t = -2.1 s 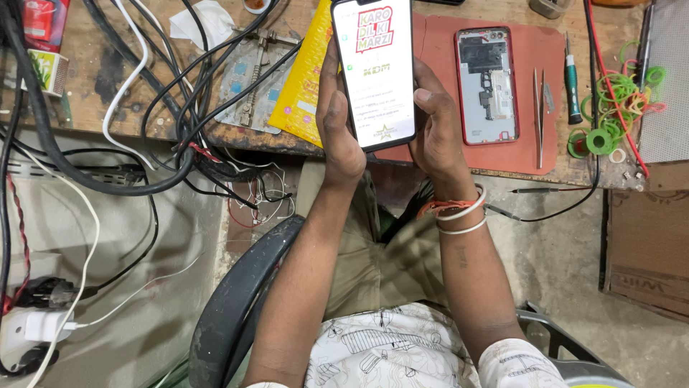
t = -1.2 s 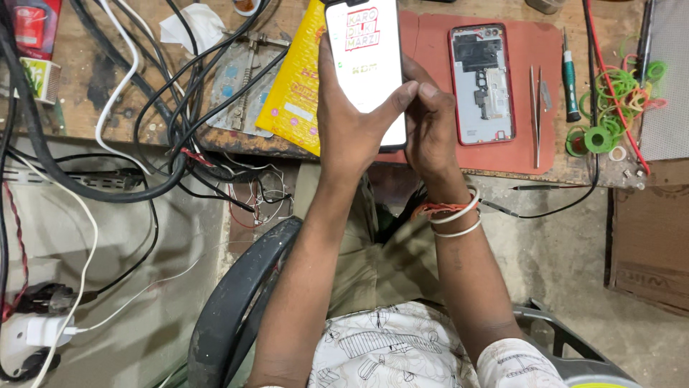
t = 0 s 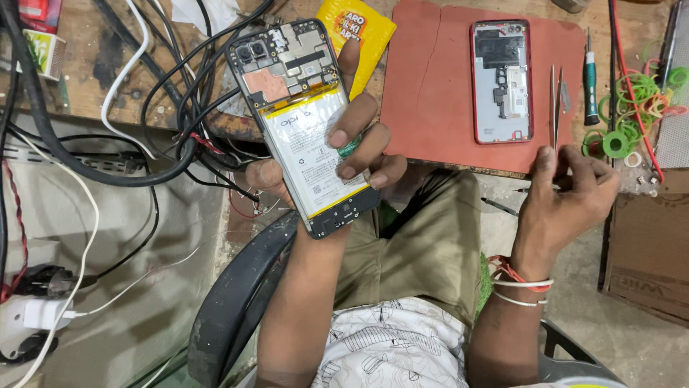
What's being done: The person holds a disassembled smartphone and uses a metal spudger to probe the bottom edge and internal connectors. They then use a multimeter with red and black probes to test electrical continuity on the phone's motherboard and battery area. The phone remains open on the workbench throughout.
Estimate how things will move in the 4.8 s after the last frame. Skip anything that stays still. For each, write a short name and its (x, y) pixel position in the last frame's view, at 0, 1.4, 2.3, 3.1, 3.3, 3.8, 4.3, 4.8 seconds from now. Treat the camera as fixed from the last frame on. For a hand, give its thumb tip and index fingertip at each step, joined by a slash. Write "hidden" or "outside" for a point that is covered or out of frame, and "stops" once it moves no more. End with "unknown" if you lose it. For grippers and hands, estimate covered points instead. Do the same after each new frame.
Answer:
smartphone with back cover removed: (304, 127) (307, 134) (306, 134) (306, 138) (309, 137) (313, 139) (390, 108) (397, 109)
metal tweezers: (557, 114) (547, 211) (425, 314) (417, 306) (415, 304) (432, 288) (469, 214) hidden
left hand: (274, 185)/(349, 55) (269, 185)/(354, 53) (275, 192)/(359, 56) (271, 197)/(349, 65) (273, 199)/(349, 67) (291, 188)/(354, 63) (444, 143)/(378, 72) (465, 134)/(382, 70)
right hand: (547, 161)/(563, 155) (525, 179)/(537, 175) (395, 280)/(394, 274) (384, 267)/(390, 267) (382, 263)/(388, 264) (396, 260)/(398, 251) (458, 210)/(449, 179) (455, 206)/(437, 178)

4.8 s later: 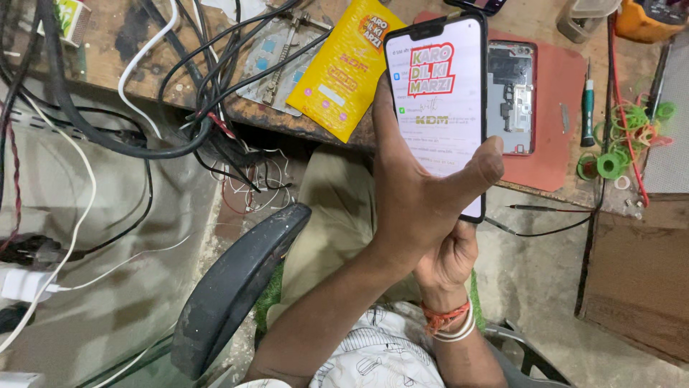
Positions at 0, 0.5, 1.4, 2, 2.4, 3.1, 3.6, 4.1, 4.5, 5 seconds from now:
left hand: (511, 150)/(423, 80) (506, 151)/(417, 80) (496, 155)/(416, 81) stops

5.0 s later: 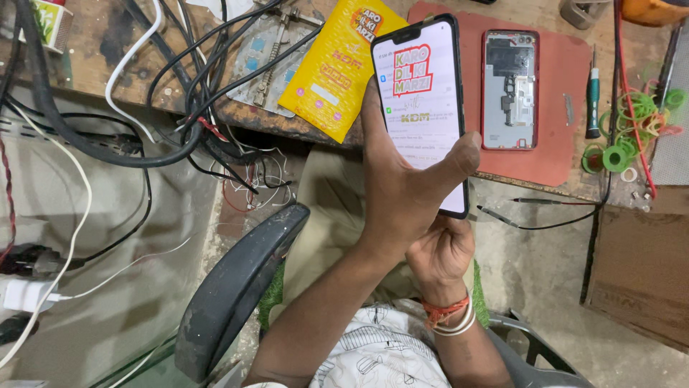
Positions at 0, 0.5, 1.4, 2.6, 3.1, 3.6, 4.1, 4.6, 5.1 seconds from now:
smartphone with back cover removed: (422, 116) (419, 119) (316, 127) (312, 134) (304, 136) (300, 133) (297, 133) (392, 108) (411, 95)
metal tweezers: hidden hidden (457, 274) (404, 311) (394, 314) (400, 310) (408, 300) (457, 229) (458, 217)
left hand: (480, 148)/(416, 78) (473, 151)/(409, 82) (301, 174)/(357, 61) (296, 199)/(360, 59) (289, 204)/(351, 67) (289, 199)/(340, 72) (300, 195)/(332, 62) (446, 146)/(380, 70) (473, 129)/(381, 60)
right hand: (455, 216)/(448, 184) (454, 216)/(446, 187) (432, 265)/(438, 245) (376, 282)/(386, 276) (358, 303)/(372, 277) (370, 311)/(378, 274) (386, 296)/(389, 268) (475, 252)/(458, 224) (476, 217)/(460, 209)

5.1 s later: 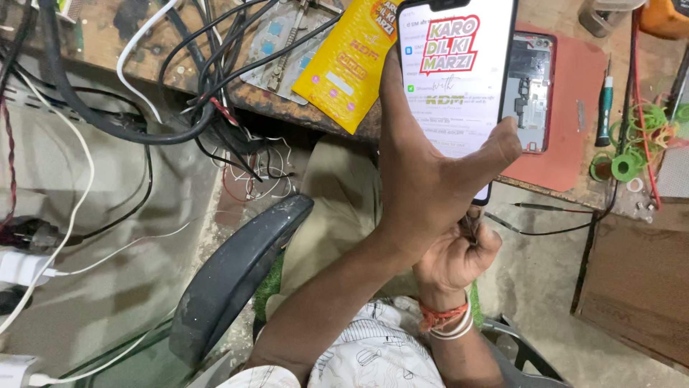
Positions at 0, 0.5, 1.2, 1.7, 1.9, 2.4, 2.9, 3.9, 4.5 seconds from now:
smartphone with back cover removed: (452, 95) (458, 93) (457, 97) (460, 97) (460, 97) (423, 90) (401, 105) (441, 80) (436, 81)
metal tweezers: (473, 224) (467, 226) (466, 226) (467, 227) (466, 227) (479, 223) (480, 218) (530, 211) (508, 211)
left hand: (516, 136)/(423, 54) (518, 134)/(428, 55) (517, 137)/(430, 58) (521, 138)/(433, 58) (520, 139)/(433, 57) (474, 107)/(425, 66) (361, 78)/(380, 63) (384, 57)/(432, 40) (399, 85)/(420, 55)
right hand: (490, 225)/(476, 216) (486, 225)/(473, 207) (484, 226)/(471, 214) (487, 224)/(475, 212) (484, 224)/(473, 205) (496, 227)/(480, 217) (495, 227)/(478, 217) (526, 206)/(525, 183) (500, 201)/(504, 183)

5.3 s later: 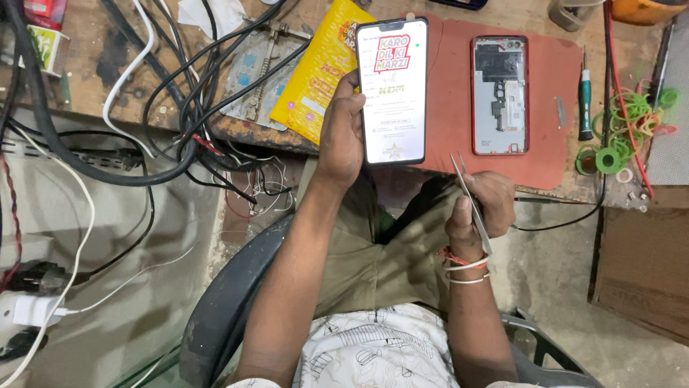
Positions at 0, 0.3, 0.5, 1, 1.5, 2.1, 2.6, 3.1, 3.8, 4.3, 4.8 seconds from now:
metal tweezers: (473, 205) (471, 205) (471, 205) (470, 206) (456, 159) (457, 160) (452, 160) stops
left hand: (355, 99)/(374, 70) (358, 98)/(374, 70) (358, 98)/(374, 70) (358, 100)/(374, 71) (359, 103)/(374, 72) (359, 101)/(375, 70) (358, 101)/(373, 71) (359, 103)/(374, 72) (369, 115)/(375, 74) (362, 103)/(376, 72) (363, 110)/(378, 74)
right hand: (462, 194)/(468, 177) (462, 193)/(467, 177) (461, 193)/(466, 177) (460, 193)/(465, 176) (418, 160)/(472, 129) (420, 160)/(472, 128) (414, 163)/(465, 127) (410, 162)/(462, 129) (410, 162)/(458, 130) stops

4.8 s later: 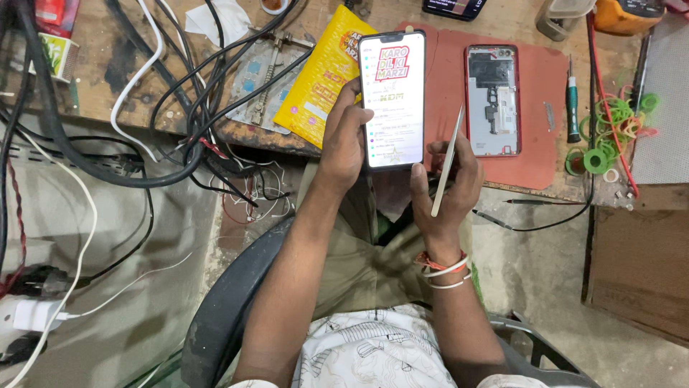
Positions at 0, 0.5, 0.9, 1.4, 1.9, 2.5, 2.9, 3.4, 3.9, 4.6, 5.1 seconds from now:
left hand: (364, 112)/(378, 77) (362, 109)/(376, 77) (369, 99)/(379, 81) (359, 95)/(377, 77) (357, 88)/(376, 85) (355, 89)/(376, 81) (362, 106)/(375, 83) (349, 90)/(374, 83) (352, 93)/(379, 81) stops

